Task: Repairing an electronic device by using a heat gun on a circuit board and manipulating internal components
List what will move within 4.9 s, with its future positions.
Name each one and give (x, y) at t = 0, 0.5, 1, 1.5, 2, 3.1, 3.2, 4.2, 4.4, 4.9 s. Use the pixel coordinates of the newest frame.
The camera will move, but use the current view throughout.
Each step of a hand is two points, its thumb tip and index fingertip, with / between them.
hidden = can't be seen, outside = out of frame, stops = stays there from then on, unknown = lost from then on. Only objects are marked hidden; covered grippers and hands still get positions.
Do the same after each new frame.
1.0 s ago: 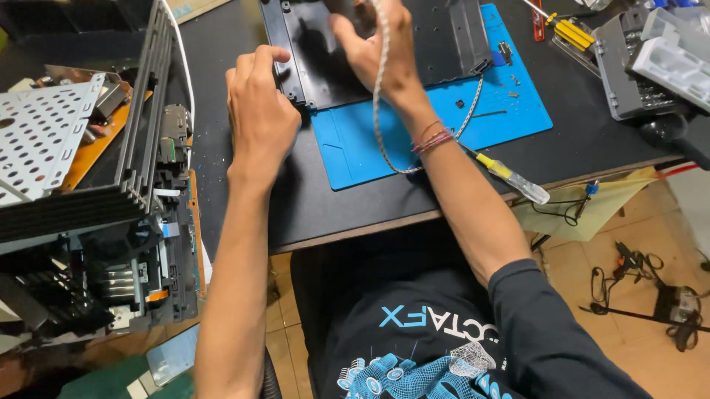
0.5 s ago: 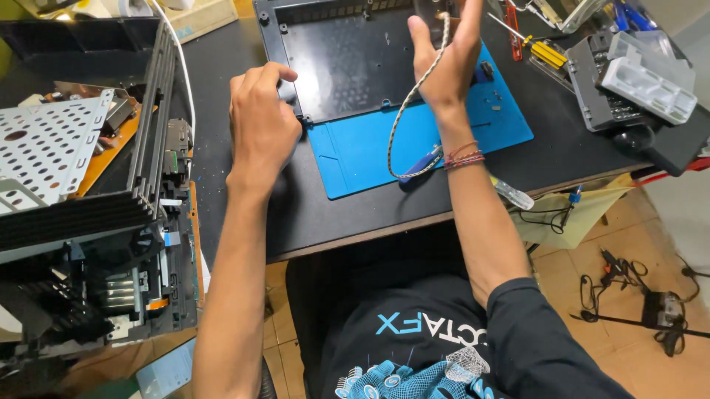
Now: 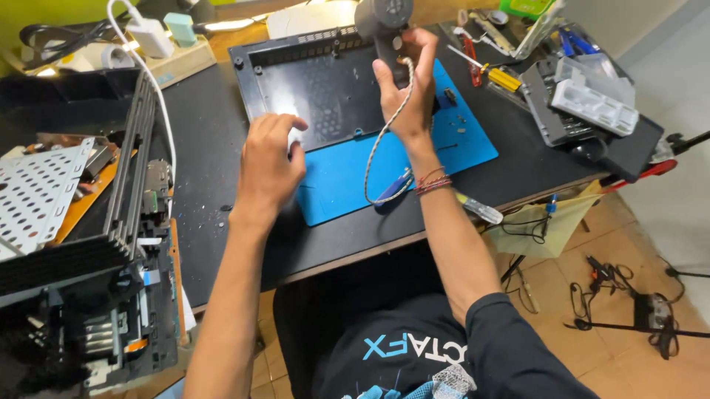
dark gray handheld air blower with braided lanyard: (386, 27) (424, 15) (457, 35) (432, 74) (418, 88) (372, 93) (370, 95) (343, 108) (342, 108) (342, 118)
left hand: (292, 145)/(304, 129) (305, 154)/(314, 141) (314, 154)/(322, 140) (313, 155)/(320, 140) (304, 157)/(310, 139) (278, 147)/(265, 106) (278, 148)/(262, 105) (310, 135)/(309, 85) stops
right hand: (378, 62)/(402, 38) (407, 52)/(438, 30) (453, 68)/(475, 41) (438, 104)/(451, 71) (423, 116)/(438, 85) (378, 125)/(389, 96) (379, 124)/(391, 95) (356, 136)/(374, 113) (356, 143)/(366, 121) (351, 152)/(366, 136)

